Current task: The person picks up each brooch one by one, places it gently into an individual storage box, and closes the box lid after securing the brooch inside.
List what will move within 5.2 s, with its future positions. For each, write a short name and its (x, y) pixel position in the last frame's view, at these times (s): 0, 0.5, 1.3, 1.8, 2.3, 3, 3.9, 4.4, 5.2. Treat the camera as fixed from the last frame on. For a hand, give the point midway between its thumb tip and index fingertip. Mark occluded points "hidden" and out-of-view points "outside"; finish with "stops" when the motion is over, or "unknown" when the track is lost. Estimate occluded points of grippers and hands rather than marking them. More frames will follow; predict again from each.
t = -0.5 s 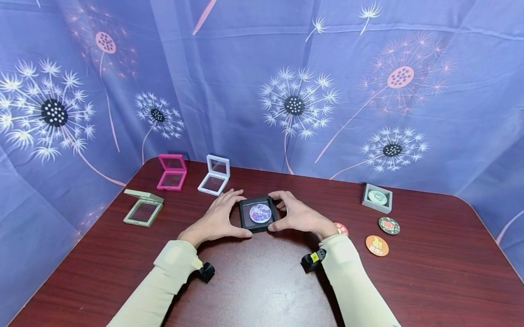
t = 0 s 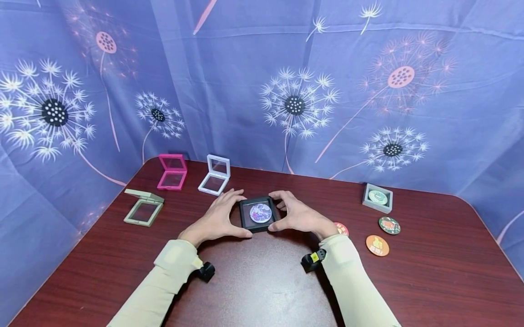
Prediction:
black display box with purple brooch: (258, 214) (258, 215) (258, 215) (258, 214) (259, 213) (269, 207) (283, 201) (290, 201) (300, 199)
left hand: (252, 217) (252, 217) (252, 218) (253, 217) (252, 213) (222, 183) (205, 169) (205, 167) (207, 165)
right hand: (271, 211) (271, 212) (269, 211) (267, 211) (269, 209) (278, 204) (293, 199) (301, 198) (309, 198)

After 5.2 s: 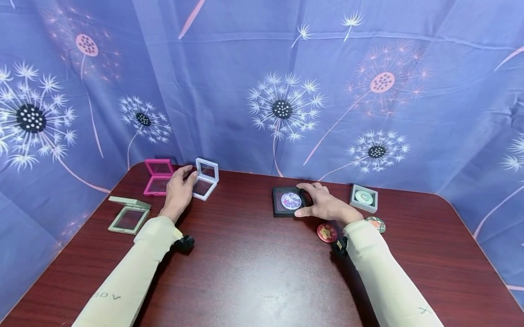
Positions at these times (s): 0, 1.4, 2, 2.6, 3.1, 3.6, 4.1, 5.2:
black display box with purple brooch: (289, 202) (297, 201) (302, 200) (305, 199) stops
white hinged display box: (205, 180) (205, 181) (207, 184) (207, 184) (207, 187) (208, 189) (211, 192) (219, 199)
left hand: (195, 169) (201, 169) (204, 172) (203, 173) (203, 174) (202, 177) (205, 180) (213, 187)
right hand: (298, 200) (306, 199) (310, 198) (314, 196) (315, 196) (316, 198) (321, 200) (328, 210)

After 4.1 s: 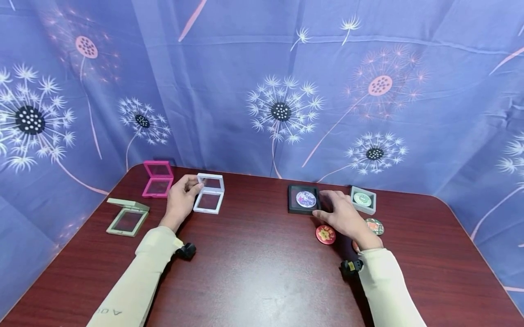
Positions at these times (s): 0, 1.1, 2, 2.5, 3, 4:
white hinged display box: (210, 193) (218, 201) (226, 203) (232, 203) (238, 205) (252, 210)
left hand: (204, 182) (212, 189) (220, 191) (224, 192) (230, 194) (243, 200)
right hand: (320, 202) (327, 212) (324, 219) (326, 222) (326, 228) (328, 233)

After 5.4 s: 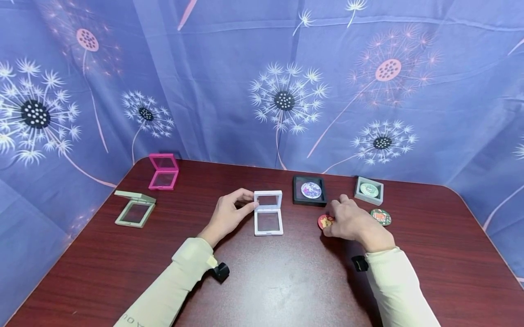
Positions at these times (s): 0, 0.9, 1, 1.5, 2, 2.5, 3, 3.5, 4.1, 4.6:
red round brooch with yellow star: (327, 223) (318, 215) (317, 214) (312, 211) (299, 212) (290, 215) (284, 217) (277, 219) (272, 220) (271, 219)
left hand: (260, 201) (262, 221) stops
right hand: (333, 225) (323, 219) (322, 218) (316, 214) (304, 215) (295, 217) (289, 221) (282, 221) (278, 221) (276, 222)

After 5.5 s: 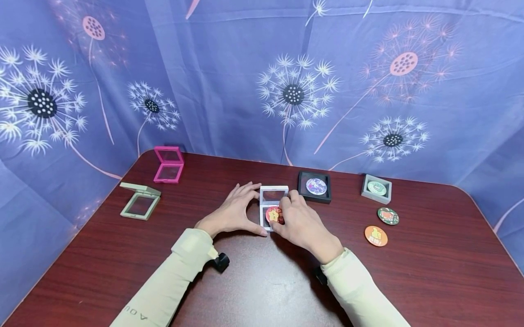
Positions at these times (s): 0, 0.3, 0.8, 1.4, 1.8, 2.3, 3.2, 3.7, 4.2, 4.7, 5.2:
right hand: (280, 217) (280, 218) (280, 219) (279, 218) (286, 197) (288, 193) (288, 203) (288, 210) (287, 213) stops

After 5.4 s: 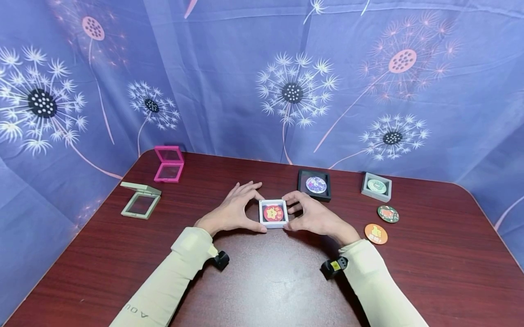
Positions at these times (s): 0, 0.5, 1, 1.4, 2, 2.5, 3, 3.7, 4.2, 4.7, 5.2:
white hinged display box: (273, 213) (274, 214) (274, 213) (274, 213) (273, 213) (272, 213) (270, 209) (264, 200) (265, 191) (266, 184) (267, 181)
red round brooch with yellow star: (274, 213) (274, 213) (274, 213) (274, 213) (273, 213) (272, 212) (270, 209) (264, 199) (265, 190) (266, 184) (267, 180)
right hand: (287, 215) (286, 216) (286, 216) (286, 216) (280, 212) (279, 211) (275, 209) (271, 198) (272, 189) (273, 183) (274, 178)

